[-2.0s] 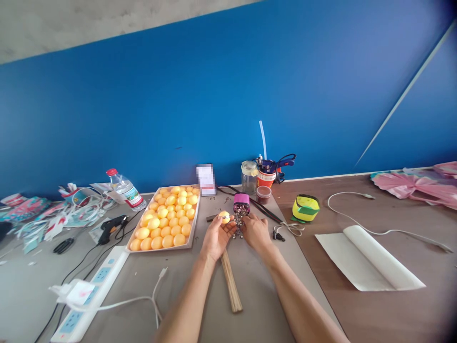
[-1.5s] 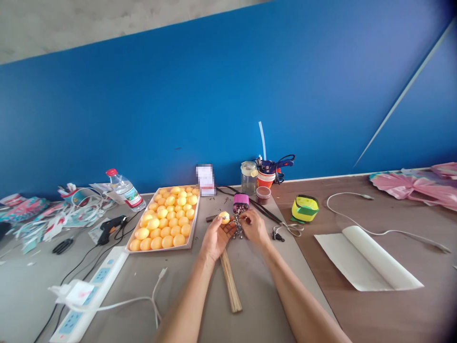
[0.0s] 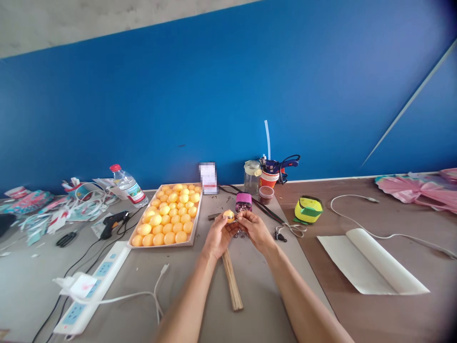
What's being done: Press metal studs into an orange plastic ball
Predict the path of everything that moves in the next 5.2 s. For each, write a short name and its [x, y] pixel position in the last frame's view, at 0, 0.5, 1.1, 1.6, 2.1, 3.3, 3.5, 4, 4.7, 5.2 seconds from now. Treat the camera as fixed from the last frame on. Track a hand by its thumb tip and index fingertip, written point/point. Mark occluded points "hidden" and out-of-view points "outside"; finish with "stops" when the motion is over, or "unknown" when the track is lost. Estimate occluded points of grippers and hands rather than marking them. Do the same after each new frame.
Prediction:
left hand: [228, 216]/[231, 213] [230, 218]/[231, 212] [230, 218]/[232, 213] [231, 218]/[233, 213] [231, 218]/[233, 213] [229, 218]/[230, 210] [225, 218]/[224, 205] [224, 216]/[227, 208] [220, 212]/[229, 210] [223, 214]/[230, 211]
right hand: [237, 217]/[240, 219] [237, 219]/[239, 221] [237, 220]/[239, 221] [238, 222]/[239, 222] [238, 222]/[240, 222] [241, 217]/[245, 216] [248, 212]/[250, 213] [246, 225]/[243, 224] [241, 225]/[241, 226] [242, 225]/[242, 227]

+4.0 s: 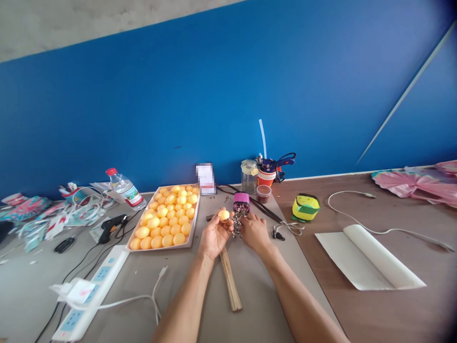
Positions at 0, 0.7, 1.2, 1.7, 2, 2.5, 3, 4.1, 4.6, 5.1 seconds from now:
left hand: [221, 216]/[225, 208] [217, 213]/[227, 210] [221, 215]/[228, 212] [219, 214]/[229, 216] stops
right hand: [244, 225]/[241, 223] [239, 225]/[239, 226] [240, 225]/[240, 227] [245, 222]/[241, 224] [245, 220]/[241, 221] [243, 216]/[238, 214] [237, 216]/[238, 215] [232, 220]/[235, 222] stops

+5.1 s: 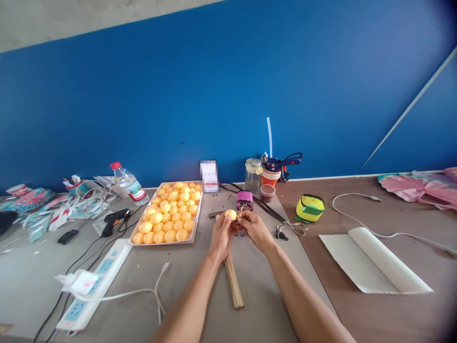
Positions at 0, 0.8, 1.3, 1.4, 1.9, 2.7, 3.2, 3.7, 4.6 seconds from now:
left hand: [231, 215]/[233, 214] [221, 210]/[231, 215] [221, 210]/[231, 215] [221, 210]/[231, 215] [222, 210]/[231, 216] [225, 211]/[233, 217] [229, 214]/[234, 217] [223, 211]/[233, 216] [221, 211]/[228, 207]
right hand: [237, 219]/[238, 219] [247, 219]/[244, 216] [249, 222]/[244, 222] [249, 220]/[243, 219] [242, 211]/[242, 212] [237, 218]/[238, 219] [237, 218]/[239, 221] [241, 215]/[241, 215] [247, 217]/[242, 217]

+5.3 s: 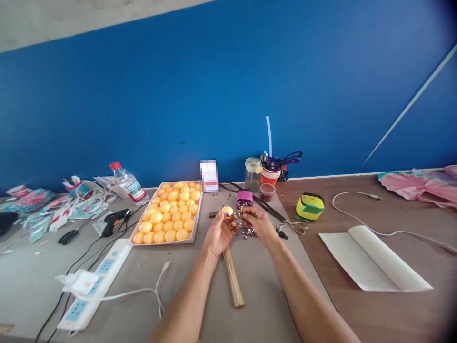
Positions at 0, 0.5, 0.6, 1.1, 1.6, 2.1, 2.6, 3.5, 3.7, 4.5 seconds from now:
right hand: [242, 215]/[241, 212] [241, 215]/[240, 215] [239, 215]/[240, 215] [237, 217]/[237, 218] [236, 218]/[237, 220] [236, 218]/[238, 220] [236, 218]/[238, 221] [247, 220]/[243, 218] stops

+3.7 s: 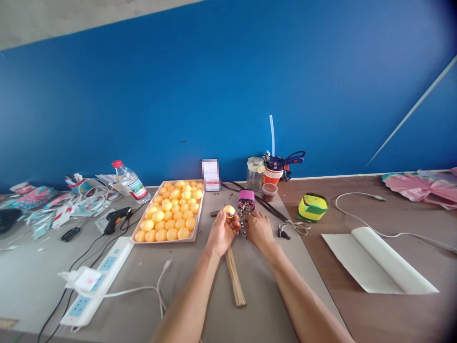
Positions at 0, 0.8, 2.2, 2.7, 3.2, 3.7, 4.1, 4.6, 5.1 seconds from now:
right hand: [249, 222]/[245, 222] [251, 219]/[247, 220] [239, 216]/[240, 218] [239, 217]/[240, 218] [239, 217]/[243, 218] [245, 215]/[243, 215] [248, 222]/[245, 223] [249, 216]/[247, 216] [241, 214]/[242, 211]

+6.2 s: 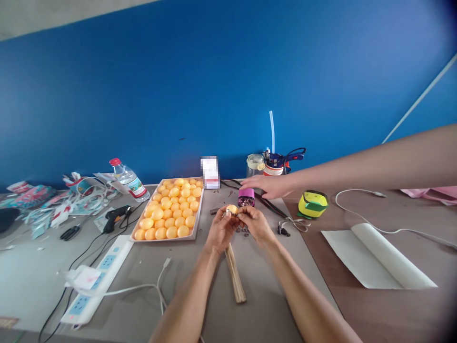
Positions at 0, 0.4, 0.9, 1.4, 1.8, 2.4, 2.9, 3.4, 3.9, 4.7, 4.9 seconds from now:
left hand: [232, 213]/[230, 207] [234, 213]/[231, 208] [222, 207]/[226, 208] [224, 208]/[227, 208] [226, 209]/[227, 209] [227, 209]/[230, 209] [228, 210]/[231, 210] [231, 212]/[232, 208] [230, 212]/[232, 209] [223, 207]/[229, 210] [224, 208]/[229, 211]

